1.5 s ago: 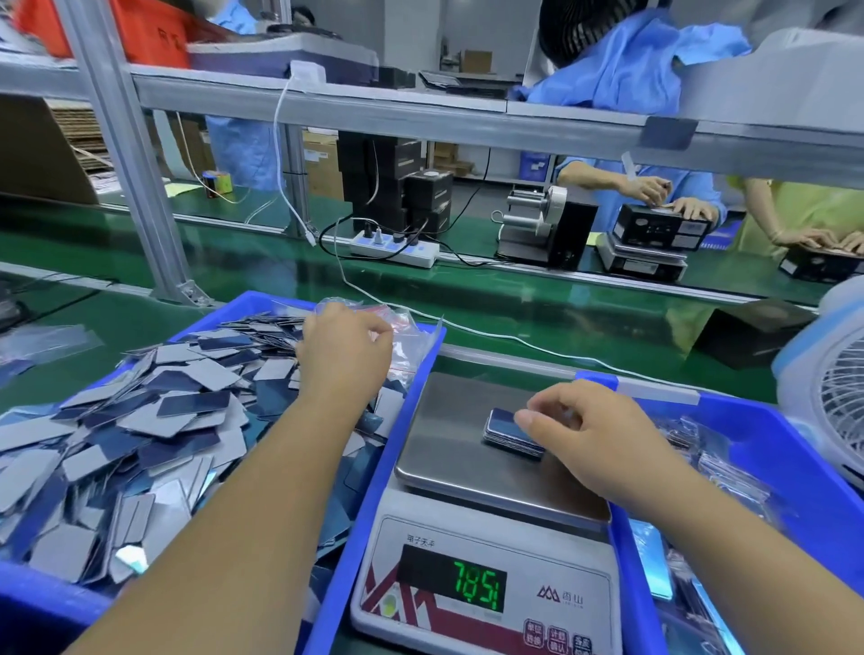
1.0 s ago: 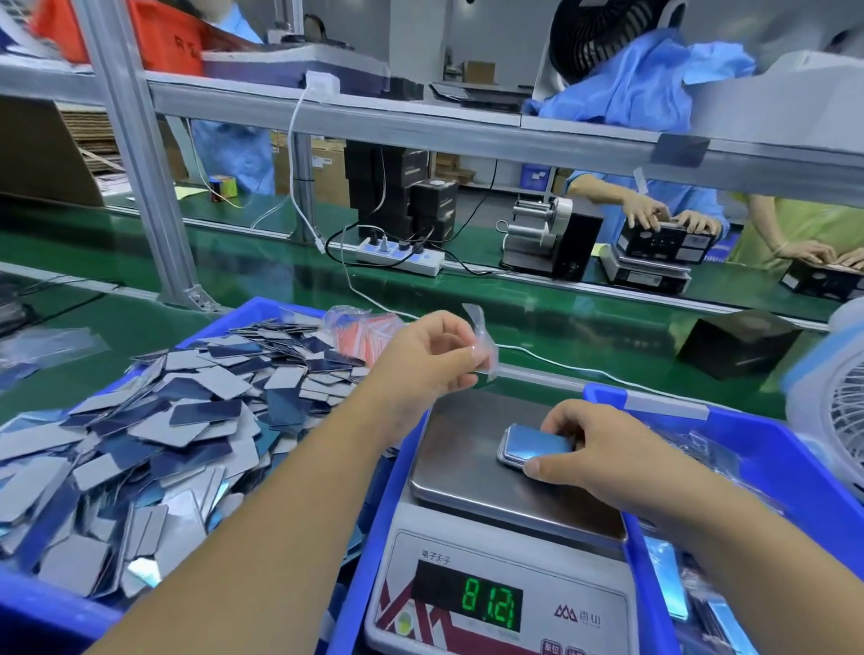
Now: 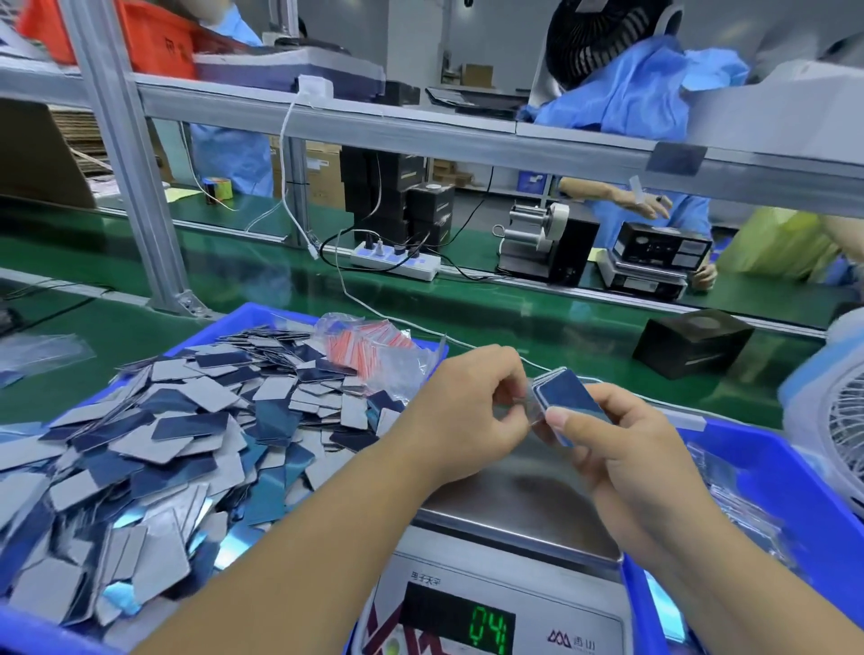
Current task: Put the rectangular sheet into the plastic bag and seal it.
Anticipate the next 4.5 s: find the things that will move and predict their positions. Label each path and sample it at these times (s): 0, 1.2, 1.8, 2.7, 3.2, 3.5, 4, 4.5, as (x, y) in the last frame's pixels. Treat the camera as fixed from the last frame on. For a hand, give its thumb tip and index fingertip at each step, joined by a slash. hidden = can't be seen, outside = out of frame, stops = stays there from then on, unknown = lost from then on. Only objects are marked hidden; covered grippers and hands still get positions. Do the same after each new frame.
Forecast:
stack of blue rectangular sheets: (567, 402) (588, 394) (549, 458) (552, 463) (540, 421) (550, 415) (544, 427) (531, 393)
small clear zip bag: (527, 402) (524, 383) (464, 351) (452, 349) (476, 357) (493, 370) (501, 374) (490, 360)
left hand: (511, 401)/(514, 397) (557, 443)/(542, 453) (490, 391)/(492, 388) (482, 341)/(460, 390) (514, 343)/(501, 405) (530, 372)/(530, 410) (537, 416)/(541, 402) (530, 391)/(522, 381)
right hand: (552, 424)/(550, 399) (559, 421)/(566, 388) (534, 474)/(529, 452) (543, 470)/(534, 456) (542, 431)/(528, 400) (545, 423)/(540, 391) (538, 438)/(534, 402) (537, 429)/(553, 411)

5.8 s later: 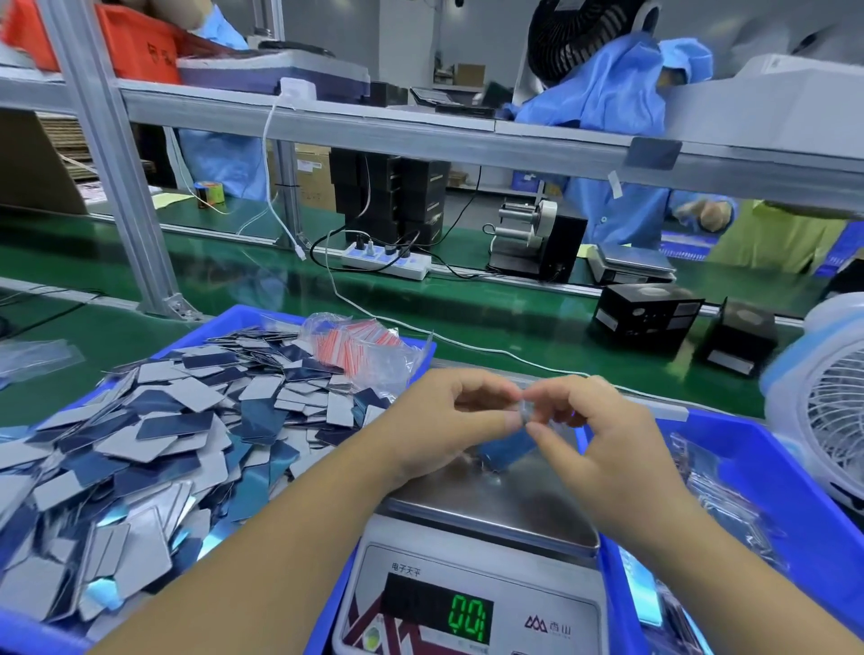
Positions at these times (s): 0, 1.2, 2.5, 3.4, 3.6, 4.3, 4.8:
stack of blue rectangular sheets: (505, 443) (514, 442) (510, 461) (523, 457) (525, 456) (518, 433) (522, 431)
small clear zip bag: (505, 435) (516, 434) (510, 454) (523, 449) (525, 448) (521, 425) (524, 424)
left hand: (520, 422)/(528, 398) (505, 414)/(501, 406) (512, 423)/(510, 424) (496, 417)/(494, 420) (501, 412)/(501, 416) (553, 454)/(508, 439) (550, 465)/(501, 441)
right hand: (527, 427)/(516, 398) (537, 409)/(554, 391) (520, 424)/(534, 412) (533, 426)/(569, 413) (534, 419)/(548, 408) (529, 407)/(544, 403) (536, 413)/(550, 399)

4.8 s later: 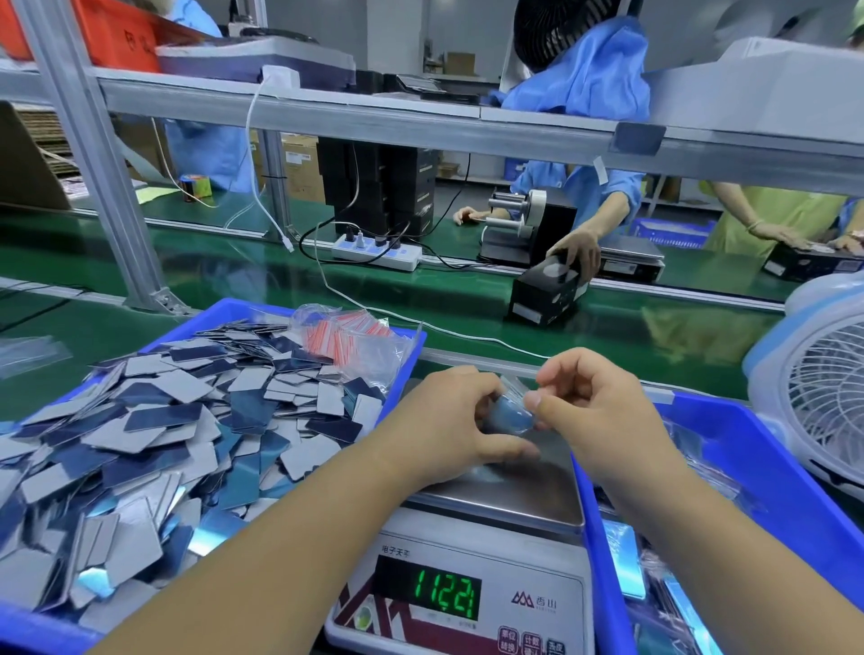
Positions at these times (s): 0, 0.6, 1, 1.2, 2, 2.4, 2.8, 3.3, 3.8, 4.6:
stack of blue rectangular sheets: (509, 415) (568, 418) hidden hidden hidden hidden hidden hidden hidden hidden
small clear zip bag: (510, 408) (566, 407) hidden hidden hidden hidden hidden hidden hidden hidden
bunch of blue and grey rectangular sheets: hidden hidden hidden hidden hidden hidden hidden (349, 406) (325, 441) (337, 451)
left hand: (537, 448)/(488, 425) (490, 366)/(497, 384) (431, 348)/(431, 372) (400, 357)/(411, 362) (337, 466)/(352, 373) (365, 442)/(372, 378) (361, 424)/(356, 403) (346, 418)/(360, 383) (322, 455)/(335, 429) (332, 497)/(329, 459)
right hand: (523, 397)/(535, 383) (577, 373)/(589, 331) (624, 405)/(620, 412) (592, 421)/(590, 432) (530, 435)/(531, 452) (523, 440)/(527, 457) (524, 442)/(528, 458) (523, 444)/(525, 460) (522, 446)/(520, 457) (519, 450)/(507, 444)

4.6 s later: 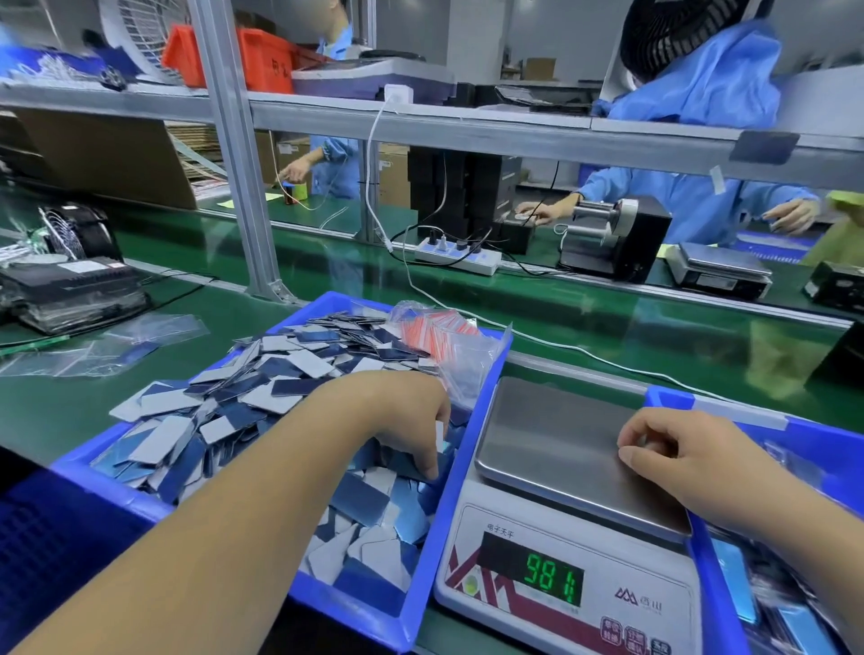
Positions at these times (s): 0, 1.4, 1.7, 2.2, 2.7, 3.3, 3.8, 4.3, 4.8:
bunch of blue and grey rectangular sheets: (440, 435) (443, 394) (469, 345) (592, 424) (564, 433) stops
single blue rectangular sheet: hidden hidden hidden hidden hidden hidden hidden (460, 366) (538, 392)
left hand: (437, 475)/(433, 441) (435, 402)/(447, 386) (457, 346)/(472, 318) (588, 414)/(596, 403) (493, 357)/(510, 366) (450, 421)/(471, 407) (443, 416)/(465, 408) (440, 354)/(453, 341) (545, 392)/(533, 386)
right hand: (620, 455)/(611, 447) (616, 453)/(608, 443) (625, 444)/(627, 457) (652, 424)/(651, 441) (643, 431)/(645, 448) (642, 433)/(640, 449) (641, 434)/(640, 447) (641, 431)/(640, 444) (652, 422)/(652, 441)

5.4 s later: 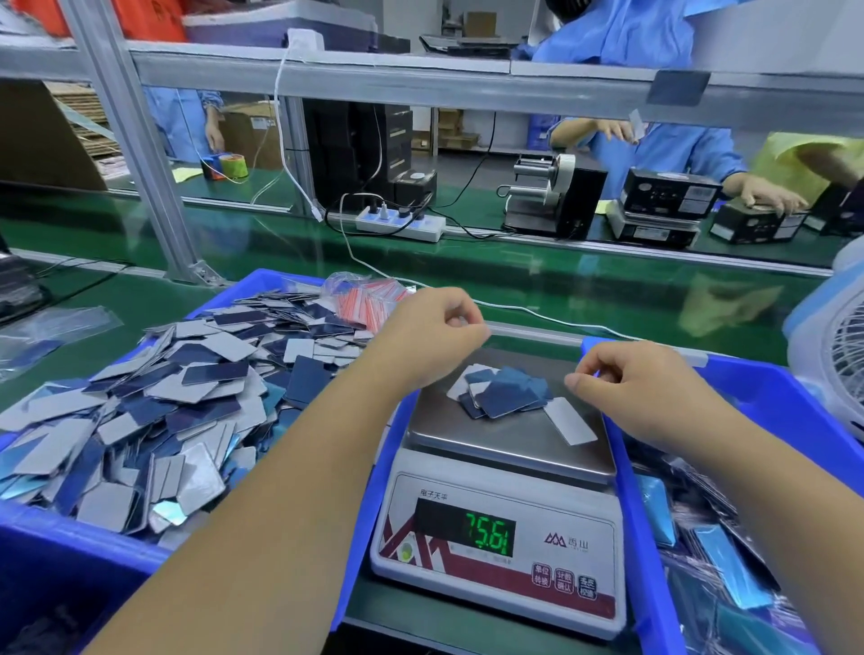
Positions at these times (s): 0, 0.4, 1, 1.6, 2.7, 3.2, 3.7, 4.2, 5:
bunch of blue and grey rectangular sheets: (497, 390) (497, 390) (511, 395) (514, 396) (504, 395) (502, 397) (507, 399) (508, 395) (546, 375)
left hand: (482, 326)/(480, 334) (459, 335)/(472, 338) (510, 366)/(526, 365) (511, 377)/(523, 377) (504, 375)/(493, 349) (514, 388)/(478, 350) (501, 414)/(485, 358) (509, 418)/(478, 372) (527, 391)/(554, 359)
right hand: (566, 373)/(581, 393) (547, 391)/(595, 406) (537, 415)/(588, 421) (579, 420)/(611, 412) (543, 383)/(539, 375) (547, 380)/(548, 378) (547, 381)/(549, 379) (513, 411)/(529, 374) (523, 402)/(534, 374)

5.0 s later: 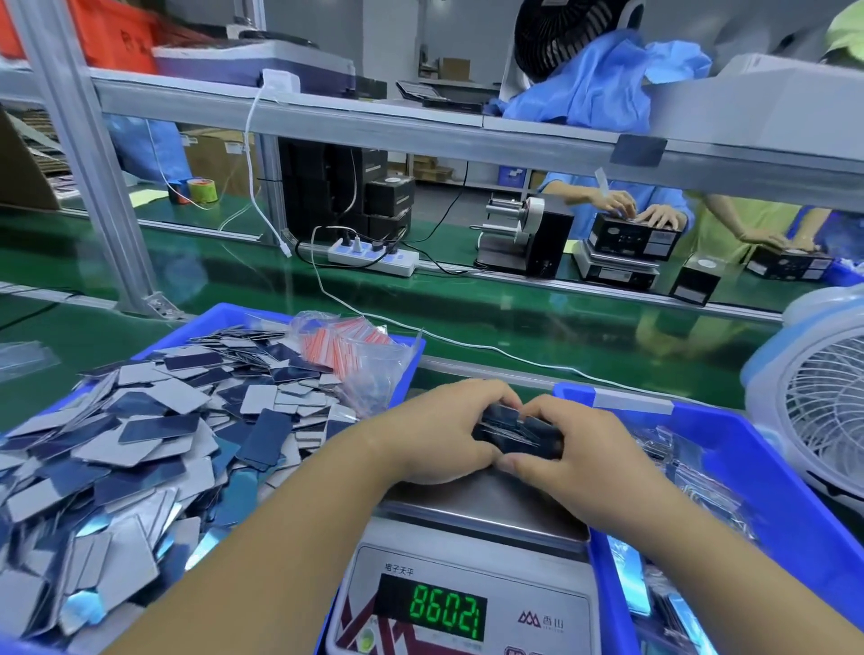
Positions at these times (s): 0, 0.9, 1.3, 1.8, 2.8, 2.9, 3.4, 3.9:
left hand: (499, 449)/(526, 415) (466, 396)/(489, 386) (480, 409)/(501, 396) (462, 401)/(499, 400) (509, 439)/(528, 412) (500, 436)/(524, 412) (496, 430)/(520, 397) (508, 426)/(523, 393)
right hand: (494, 461)/(506, 430) (506, 450)/(518, 440) (513, 437)/(519, 423) (514, 445)/(534, 432) (553, 413)/(548, 420) (563, 414)/(559, 416) (541, 440)/(538, 450) (519, 442)/(512, 417)

